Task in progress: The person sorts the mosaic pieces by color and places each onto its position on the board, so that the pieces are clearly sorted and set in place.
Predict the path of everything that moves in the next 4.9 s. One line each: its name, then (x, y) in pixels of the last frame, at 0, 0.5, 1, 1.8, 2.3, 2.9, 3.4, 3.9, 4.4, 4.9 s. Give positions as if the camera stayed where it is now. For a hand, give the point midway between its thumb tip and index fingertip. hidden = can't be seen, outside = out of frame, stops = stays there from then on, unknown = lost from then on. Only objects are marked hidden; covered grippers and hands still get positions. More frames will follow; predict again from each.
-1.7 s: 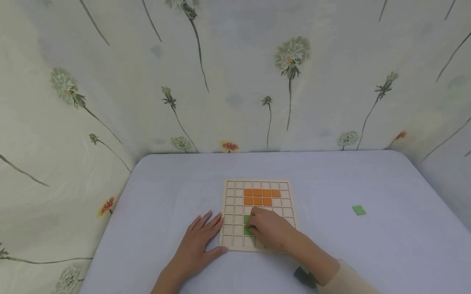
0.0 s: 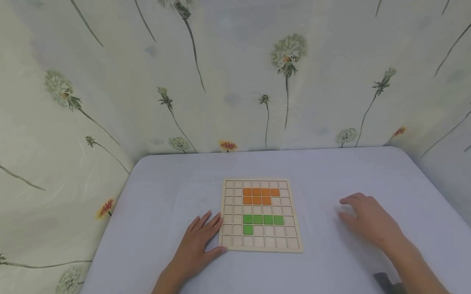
green square mosaic tile: (359, 207) (359, 207) (359, 208) (353, 217) (345, 218) (320, 212) (288, 215) (265, 220) (259, 228) (259, 229)
right hand: (345, 207) (362, 204) (366, 206) (360, 214) (352, 210) (325, 209) (296, 213) (274, 217) (269, 222) (269, 225)

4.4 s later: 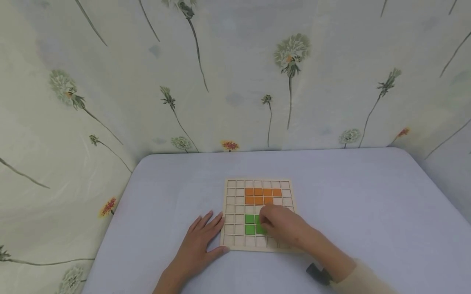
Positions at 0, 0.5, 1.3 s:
right hand: (271, 223) (271, 225) (301, 215)

